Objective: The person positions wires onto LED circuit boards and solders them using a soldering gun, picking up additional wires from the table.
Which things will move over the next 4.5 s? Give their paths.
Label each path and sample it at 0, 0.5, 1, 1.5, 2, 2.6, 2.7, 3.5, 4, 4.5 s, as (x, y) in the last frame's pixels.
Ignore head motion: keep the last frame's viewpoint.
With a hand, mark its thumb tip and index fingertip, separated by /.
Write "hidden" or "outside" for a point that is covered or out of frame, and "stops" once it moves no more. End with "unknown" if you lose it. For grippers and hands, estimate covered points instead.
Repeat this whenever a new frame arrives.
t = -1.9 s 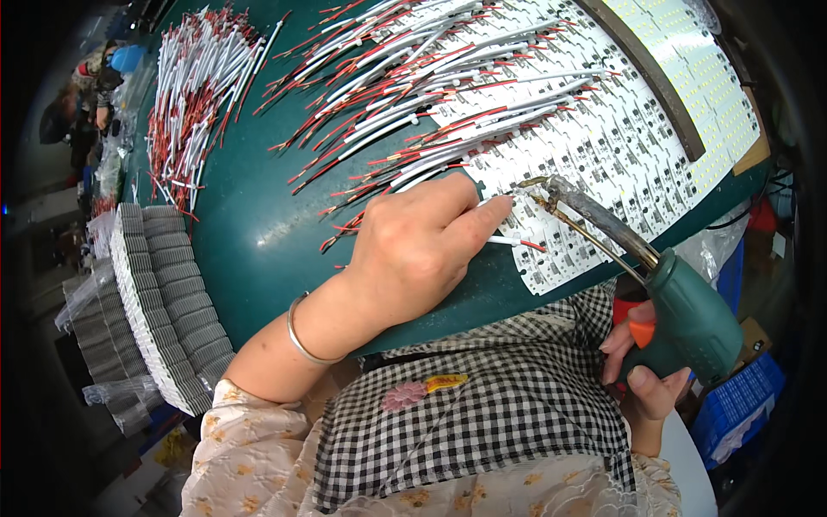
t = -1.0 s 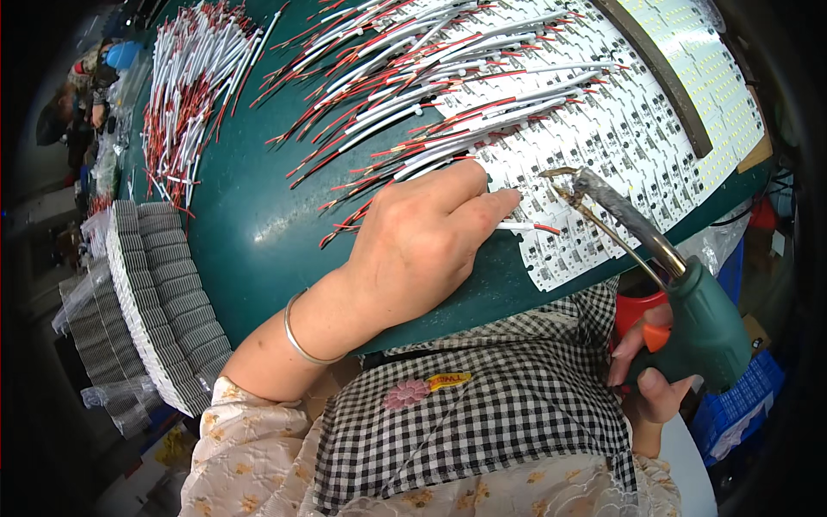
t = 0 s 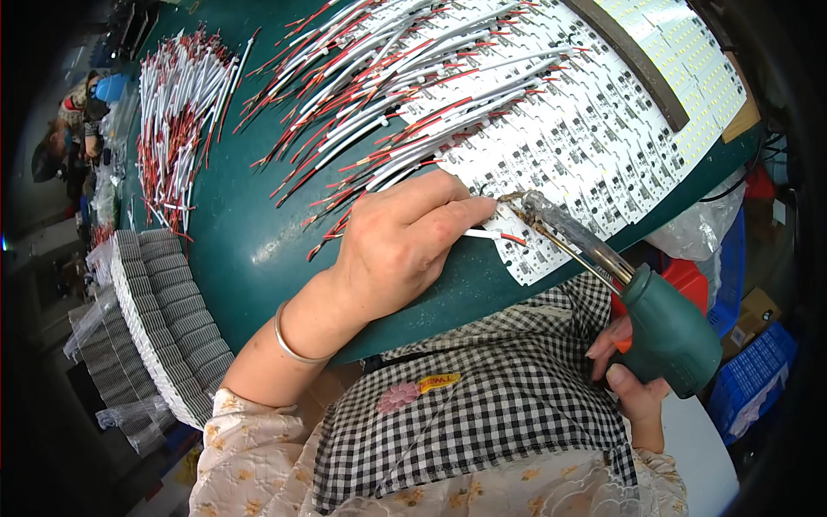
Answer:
green soldering gun: (653, 305) (650, 314) (706, 286) (697, 283) (689, 280) (663, 269) (662, 271) (682, 271) (688, 270) (697, 281)
white wire with red and black leads: (473, 233) (473, 232) (488, 225) (430, 200) (414, 205) stops
left hand: (444, 217)/(486, 203) (443, 216)/(484, 205) (467, 230)/(491, 205) (461, 195)/(479, 167) (442, 204)/(482, 181) (444, 202)/(488, 183) (445, 203)/(489, 182) (452, 196)/(492, 179) (454, 202)/(484, 184) (453, 193)/(491, 177)
right hand: (608, 372)/(615, 322) (601, 378)/(622, 339) (662, 363)/(665, 289) (658, 360)/(662, 285) (650, 353)/(655, 281) (626, 341)/(630, 293) (622, 343)/(627, 302) (642, 346)/(645, 288) (639, 348)/(641, 289) (655, 358)/(657, 289)

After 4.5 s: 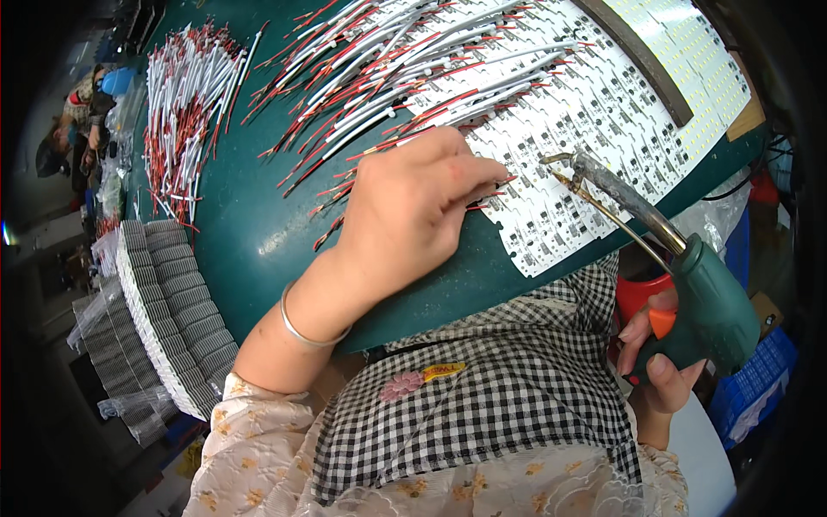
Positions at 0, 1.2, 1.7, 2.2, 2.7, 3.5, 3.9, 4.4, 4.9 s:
green soldering gun: (702, 279) (709, 274) hidden hidden hidden (784, 163) (767, 141) (770, 160) (757, 206)
white wire with red and black leads: (419, 194) (420, 195) (379, 226) (419, 225) stops
bundle of white and red wires: hidden hidden hidden hidden (190, 96) (182, 92) (217, 85) (141, 160) (175, 145)
left hand: (460, 185)/(497, 170) (461, 193)/(511, 179) (436, 221)/(438, 212) (275, 133)/(267, 120) (243, 82)/(204, 83) (196, 83)/(187, 72) (232, 78)/(230, 71) (140, 132)/(128, 131) (208, 102)/(191, 100)

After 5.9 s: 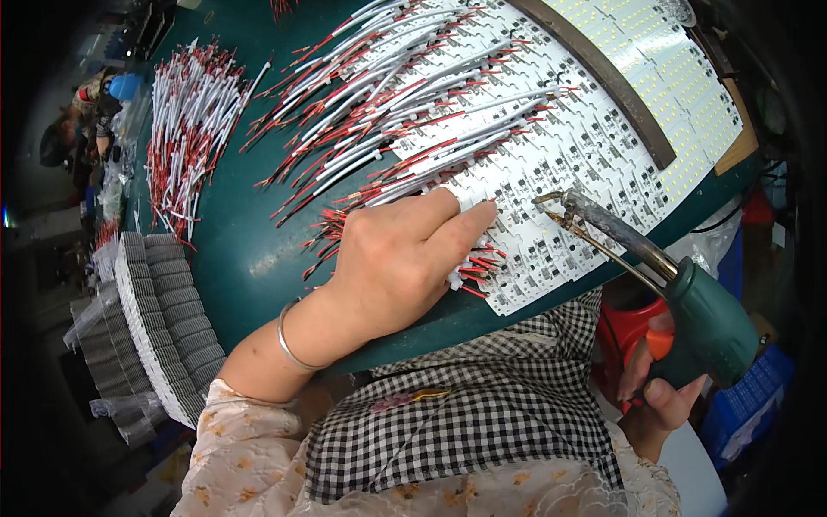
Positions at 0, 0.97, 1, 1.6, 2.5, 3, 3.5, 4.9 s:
green soldering gun: (696, 302) (670, 291) (670, 292) (694, 302) (664, 341) (707, 317) (714, 302) (692, 300)
bundle of white and red wires: (413, 248) (414, 253) (414, 253) (418, 252) (417, 259) (414, 258) (421, 226) (437, 236)
left hand: (451, 242)/(484, 210) (463, 254)/(494, 210) (463, 254)/(494, 211) (465, 254)/(493, 209) (470, 253)/(489, 221) (467, 257)/(491, 228) (458, 214)/(477, 190) (482, 236)/(506, 198)
right hand: (653, 383)/(663, 308) (623, 365)/(635, 322) (623, 367)/(635, 323) (645, 382)/(650, 312) (605, 400)/(636, 346) (651, 392)/(666, 322) (659, 383)/(669, 310) (642, 374)/(652, 313)

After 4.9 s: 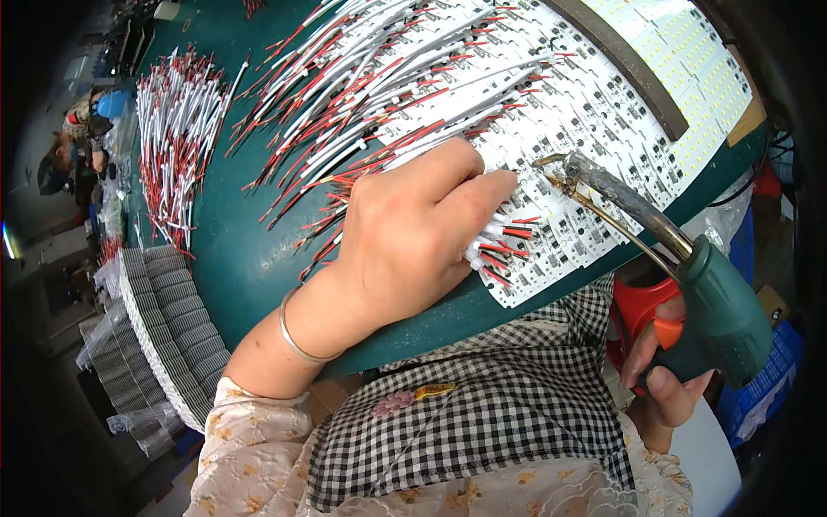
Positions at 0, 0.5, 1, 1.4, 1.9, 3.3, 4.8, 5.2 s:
green soldering gun: (711, 284) (692, 280) (714, 286) (712, 303) (700, 309) (736, 280) (710, 273) (703, 274)
bundle of white and red wires: (433, 226) (436, 233) (436, 232) (432, 225) (435, 237) (436, 200) stops
left hand: (483, 223)/(506, 180) (491, 222)/(514, 178) (488, 217)/(512, 180) (484, 217)/(514, 183) (494, 229)/(517, 193) (483, 183)/(524, 144) (452, 186)/(521, 163) (456, 186)/(522, 162)
right hand: (660, 367)/(669, 297) (641, 358)/(651, 307) (658, 371)/(666, 297) (663, 377)/(676, 309) (646, 378)/(657, 331) (681, 367)/(690, 286) (665, 348)/(673, 287) (654, 349)/(665, 306)

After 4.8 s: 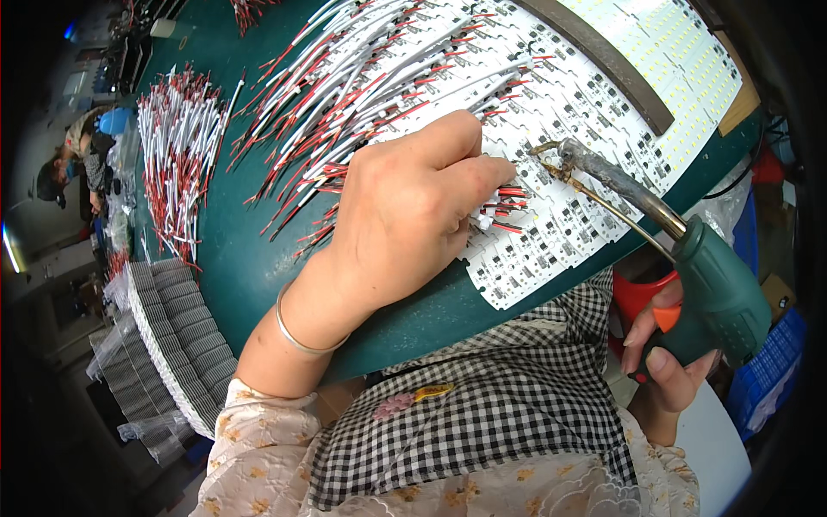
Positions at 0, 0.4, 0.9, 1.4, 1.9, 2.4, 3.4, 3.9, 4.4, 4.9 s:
green soldering gun: (704, 266) (698, 267) (693, 271) (726, 271) (708, 291) (692, 302) (735, 278) (727, 273) (722, 272) (711, 267)
bundle of white and red wires: (426, 203) (429, 203) (430, 207) (429, 208) (427, 218) (431, 223) (427, 209) (440, 195) (450, 207) (446, 209)
left hand: (442, 194)/(506, 169) (445, 194)/(507, 167) (445, 195)/(508, 173) (436, 199)/(508, 173) (444, 205)/(514, 183) (472, 203)/(517, 183) (486, 181)/(502, 158) (485, 175)/(507, 153) (481, 201)/(528, 161) (471, 204)/(533, 159)
right hand: (660, 344)/(668, 282) (649, 345)/(661, 301) (644, 344)/(655, 309) (672, 361)/(676, 284) (662, 365)/(669, 309) (637, 365)/(650, 321) (684, 362)/(688, 284) (677, 359)/(679, 285) (676, 353)/(682, 282) (670, 343)/(674, 280)

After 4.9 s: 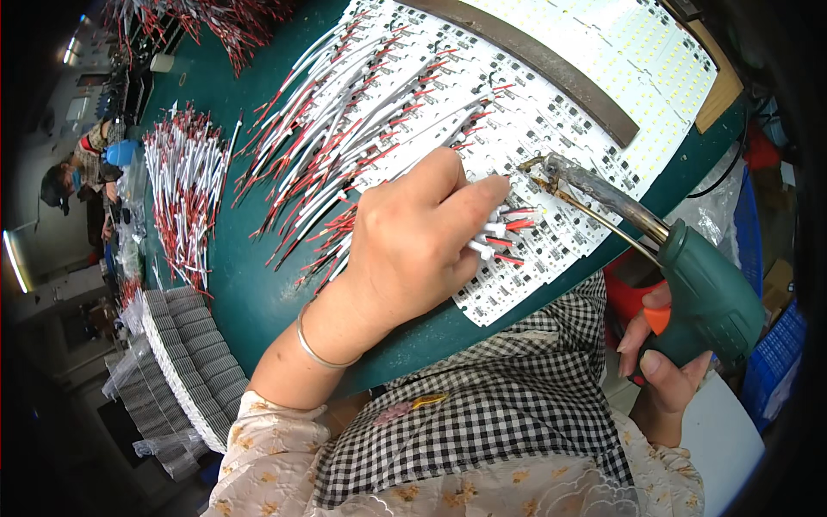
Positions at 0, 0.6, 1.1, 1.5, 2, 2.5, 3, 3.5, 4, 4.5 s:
green soldering gun: (695, 269) (688, 265) (704, 264) (703, 288) (685, 303) (699, 284) (682, 278) (693, 275) (695, 271) (725, 266)
bundle of white and red wires: (426, 237) (433, 239) (433, 237) (430, 229) (431, 232) (433, 234) (431, 237) (438, 245) (440, 247) (431, 244)
left hand: (451, 230)/(502, 185) (460, 230)/(503, 186) (461, 227)/(496, 189) (441, 227)/(513, 192) (455, 217)/(510, 193) (471, 228)/(513, 197) (470, 225)/(505, 191) (478, 237)/(504, 193) (485, 235)/(505, 191) (475, 235)/(502, 196)
right hand: (653, 348)/(659, 285) (642, 344)/(652, 308) (662, 354)/(664, 283) (661, 364)/(666, 301) (632, 366)/(648, 325) (651, 359)/(660, 295) (632, 353)/(644, 293) (648, 349)/(657, 288) (653, 347)/(660, 283) (675, 353)/(676, 278)

